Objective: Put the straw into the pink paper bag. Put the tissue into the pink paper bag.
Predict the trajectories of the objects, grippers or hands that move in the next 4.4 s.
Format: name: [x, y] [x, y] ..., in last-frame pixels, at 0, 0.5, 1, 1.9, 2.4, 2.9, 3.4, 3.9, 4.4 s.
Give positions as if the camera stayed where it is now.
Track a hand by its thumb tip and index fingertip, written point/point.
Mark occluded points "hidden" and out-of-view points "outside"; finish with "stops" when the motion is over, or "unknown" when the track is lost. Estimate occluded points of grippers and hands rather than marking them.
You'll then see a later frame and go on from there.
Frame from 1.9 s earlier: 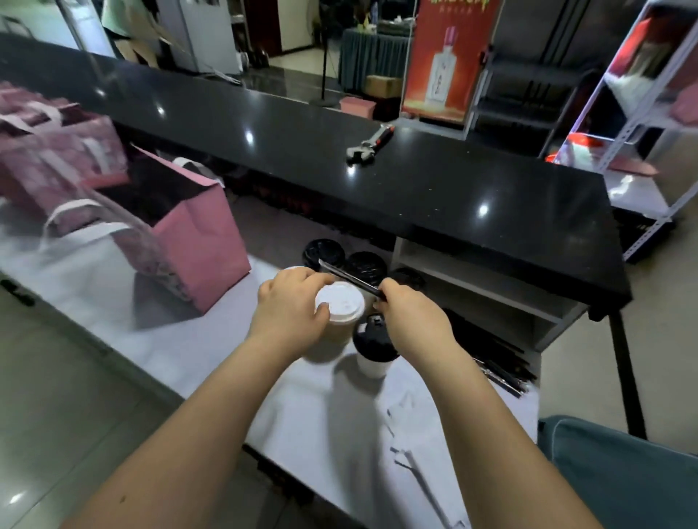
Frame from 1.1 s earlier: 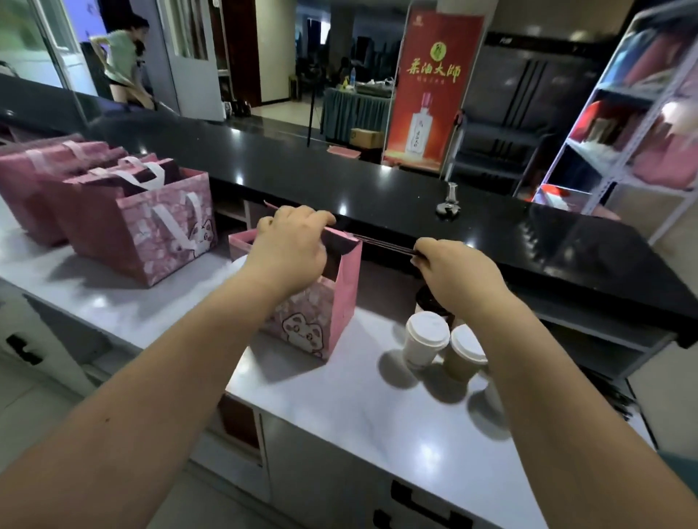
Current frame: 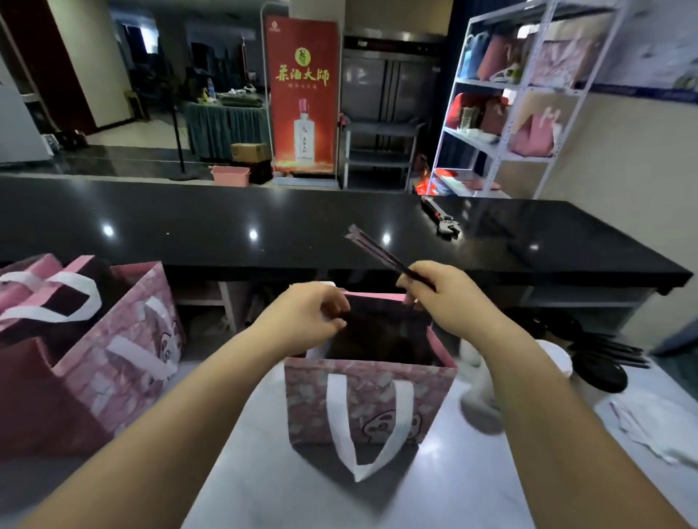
black wrapped straws: [389, 259] [356, 307] hidden hidden hidden hidden hidden hidden hidden
white tissue: [660, 425] [660, 425] [660, 425] [660, 425] [660, 425] [660, 425] [660, 425] [682, 435] [678, 438]
pink cat-print bag with white handles: [369, 376] [369, 379] [370, 381] [411, 384] stops
left hand: [343, 322]/[348, 307] [336, 346]/[341, 277] [340, 303]/[347, 272] outside outside outside [696, 393]/[692, 374] [661, 420]/[648, 402] [663, 428]/[641, 408]
right hand: [404, 279]/[402, 290] [366, 317]/[360, 313] [377, 327]/[370, 304] outside outside outside outside [691, 428]/[678, 414] [685, 436]/[690, 433]

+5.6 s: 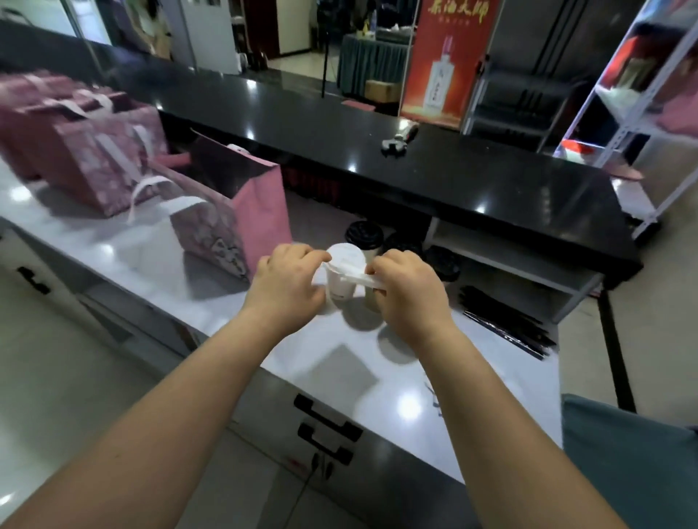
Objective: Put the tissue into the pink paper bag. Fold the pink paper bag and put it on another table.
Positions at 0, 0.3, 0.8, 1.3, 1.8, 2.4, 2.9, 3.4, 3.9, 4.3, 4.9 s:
white tissue: [352, 276] [213, 247] [146, 168] [203, 124] [217, 164] hidden hidden hidden hidden hidden hidden
pink cat-print bag with white handles: [224, 213] [224, 213] [208, 222] [244, 233] [261, 242] [260, 242] [254, 234] [258, 244] [253, 237] [257, 236] [255, 244]
left hand: [320, 284]/[325, 254] [180, 257]/[188, 228] [115, 158]/[127, 129] [187, 155]/[200, 133] [209, 168]/[224, 133] [204, 144]/[215, 133] [155, 158]/[183, 153] [178, 175]/[188, 172] [178, 164]/[178, 160] [182, 160]/[184, 156] [186, 167]/[176, 156]
right hand: [383, 290]/[377, 281] [241, 256]/[234, 247] [173, 133]/[163, 123] [223, 107]/[213, 96] [238, 178]/[231, 168] [232, 157]/[227, 147] [210, 180]/[253, 191] [246, 205]/[243, 197] [250, 195]/[245, 194] [256, 188]/[252, 189] [262, 194]/[267, 184]

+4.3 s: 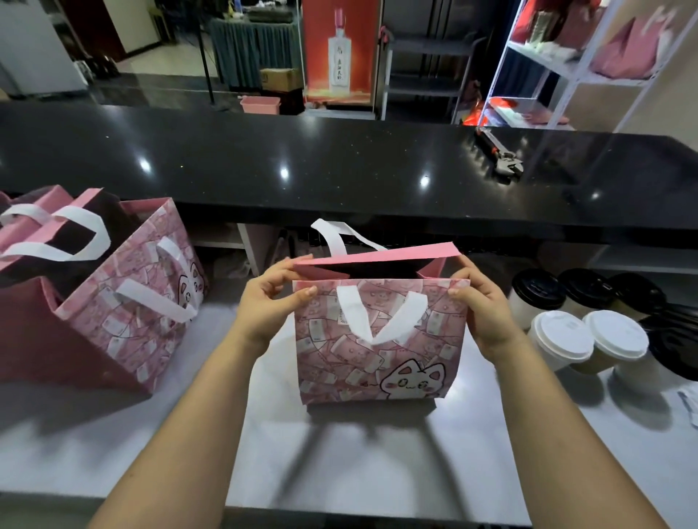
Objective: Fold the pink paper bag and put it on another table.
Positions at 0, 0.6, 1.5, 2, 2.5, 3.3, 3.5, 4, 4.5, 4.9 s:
pink cat-print bag with white handles: [377, 329] [377, 341] [375, 349] [378, 355] [374, 353] [390, 334] [394, 330] [396, 336] stops
left hand: [322, 290]/[316, 281] [311, 293]/[295, 283] [368, 299]/[367, 281] [357, 300]/[359, 300] [342, 292]/[333, 296] [318, 291]/[327, 286] [331, 291]/[332, 282] [342, 289]/[340, 289] [344, 286]/[344, 278] [367, 277]/[366, 277]
right hand: [446, 292]/[450, 297] [445, 295]/[461, 282] [397, 300]/[395, 280] [407, 302]/[399, 304] [425, 294]/[416, 296] [431, 287]/[426, 275] [362, 332]/[384, 337] [382, 338]/[388, 351] [402, 304]/[411, 310] [472, 284]/[459, 281]

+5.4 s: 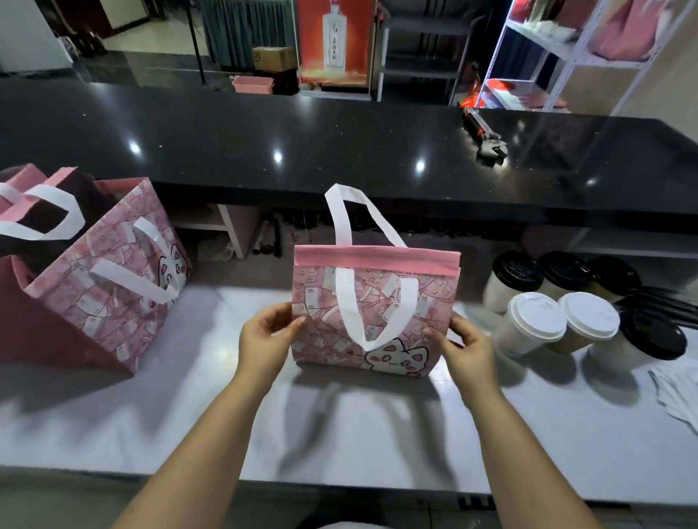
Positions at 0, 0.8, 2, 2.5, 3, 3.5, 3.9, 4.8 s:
pink cat-print bag with white handles: [373, 311] [357, 306] [358, 292] [274, 269] [6, 339] hidden hidden hidden
left hand: [305, 320]/[303, 306] [309, 324]/[309, 308] [287, 350]/[286, 345] [198, 350]/[196, 343] outside unknown
right hand: [421, 331]/[430, 312] [416, 318]/[415, 306] [419, 339]/[422, 333] [355, 296]/[357, 287] [175, 315]/[168, 306] unknown

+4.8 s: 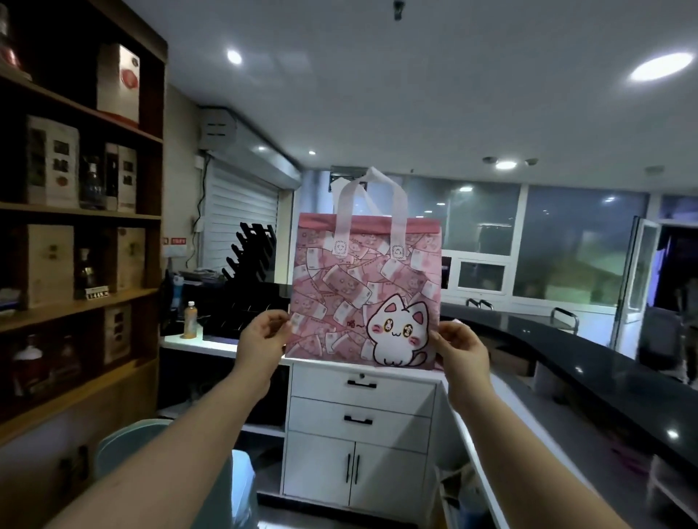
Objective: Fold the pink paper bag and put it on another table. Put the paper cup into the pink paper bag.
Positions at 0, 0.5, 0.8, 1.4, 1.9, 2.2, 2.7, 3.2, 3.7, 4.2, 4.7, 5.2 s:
pink cat-print bag with white handles: [364, 291] [345, 254] [357, 265] [372, 262] [357, 268] [358, 276] [359, 279] [355, 280] [351, 278] [350, 277] hidden hidden
left hand: [294, 323]/[293, 316] [307, 273]/[308, 270] [327, 283]/[327, 278] [349, 278]/[349, 275] [345, 281]/[346, 277] [355, 292]/[356, 290] [352, 292]/[348, 285] [346, 297]/[344, 295] [342, 293]/[341, 291] [383, 282]/[385, 279] [430, 280]/[435, 274] [497, 309]/[511, 299]
right hand: [426, 333]/[429, 331] [383, 281]/[384, 280] [388, 287]/[389, 285] [393, 280]/[393, 275] [371, 282]/[374, 279] [361, 288]/[366, 287] [358, 288]/[366, 286] [361, 297]/[363, 297] [359, 295]/[360, 292] [395, 286]/[396, 282] [442, 285]/[445, 280] [495, 319]/[507, 309]

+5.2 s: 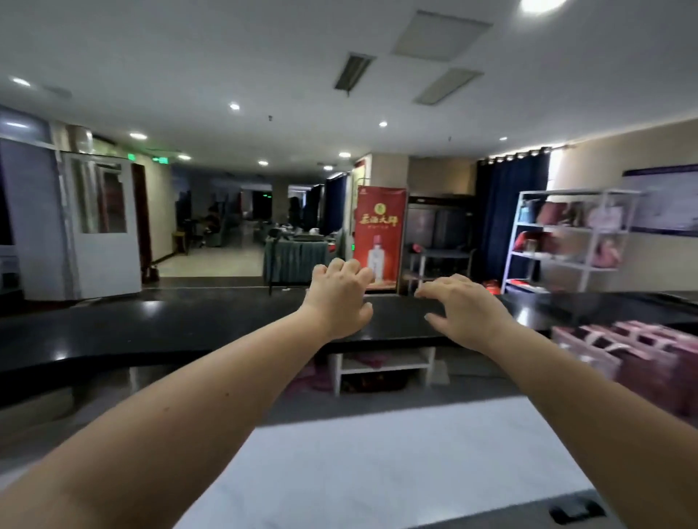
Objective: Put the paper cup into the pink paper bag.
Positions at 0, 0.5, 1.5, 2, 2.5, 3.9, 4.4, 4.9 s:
pink cat-print bag with white handles: [674, 351] [674, 351] [674, 351] [674, 351] [674, 351] [685, 355] outside outside
left hand: [385, 299]/[381, 275] [635, 332]/[627, 309] outside outside outside outside outside outside
right hand: [437, 312]/[425, 290] [692, 341]/[680, 329] outside outside outside outside/[692, 329] outside outside

